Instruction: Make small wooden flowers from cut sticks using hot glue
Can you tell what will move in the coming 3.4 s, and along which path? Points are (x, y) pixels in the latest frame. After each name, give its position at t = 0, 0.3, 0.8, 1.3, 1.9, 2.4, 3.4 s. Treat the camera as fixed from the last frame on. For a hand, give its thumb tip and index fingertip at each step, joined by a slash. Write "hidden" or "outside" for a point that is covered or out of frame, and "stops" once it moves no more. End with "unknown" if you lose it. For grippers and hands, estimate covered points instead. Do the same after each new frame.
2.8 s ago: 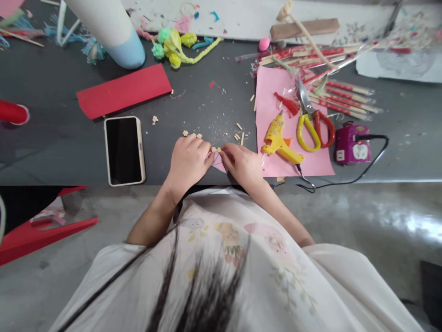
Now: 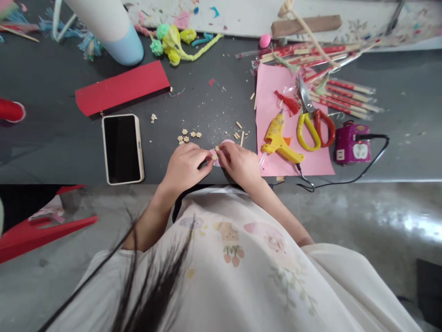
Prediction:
small wooden flower: (215, 159) (215, 159) (217, 164) (217, 162) (219, 159) (220, 157) (231, 153)
left hand: (211, 159)/(209, 160) (211, 160)/(210, 161) (213, 166)/(214, 165) (214, 164)/(214, 164) (217, 161)/(216, 158) (218, 162)/(219, 155) (210, 154)/(212, 155)
right hand: (219, 151)/(220, 150) (219, 151)/(222, 152) (220, 153)/(224, 154) (220, 153)/(222, 153) (224, 153)/(222, 148) (222, 160)/(221, 159) (235, 155)/(233, 152)

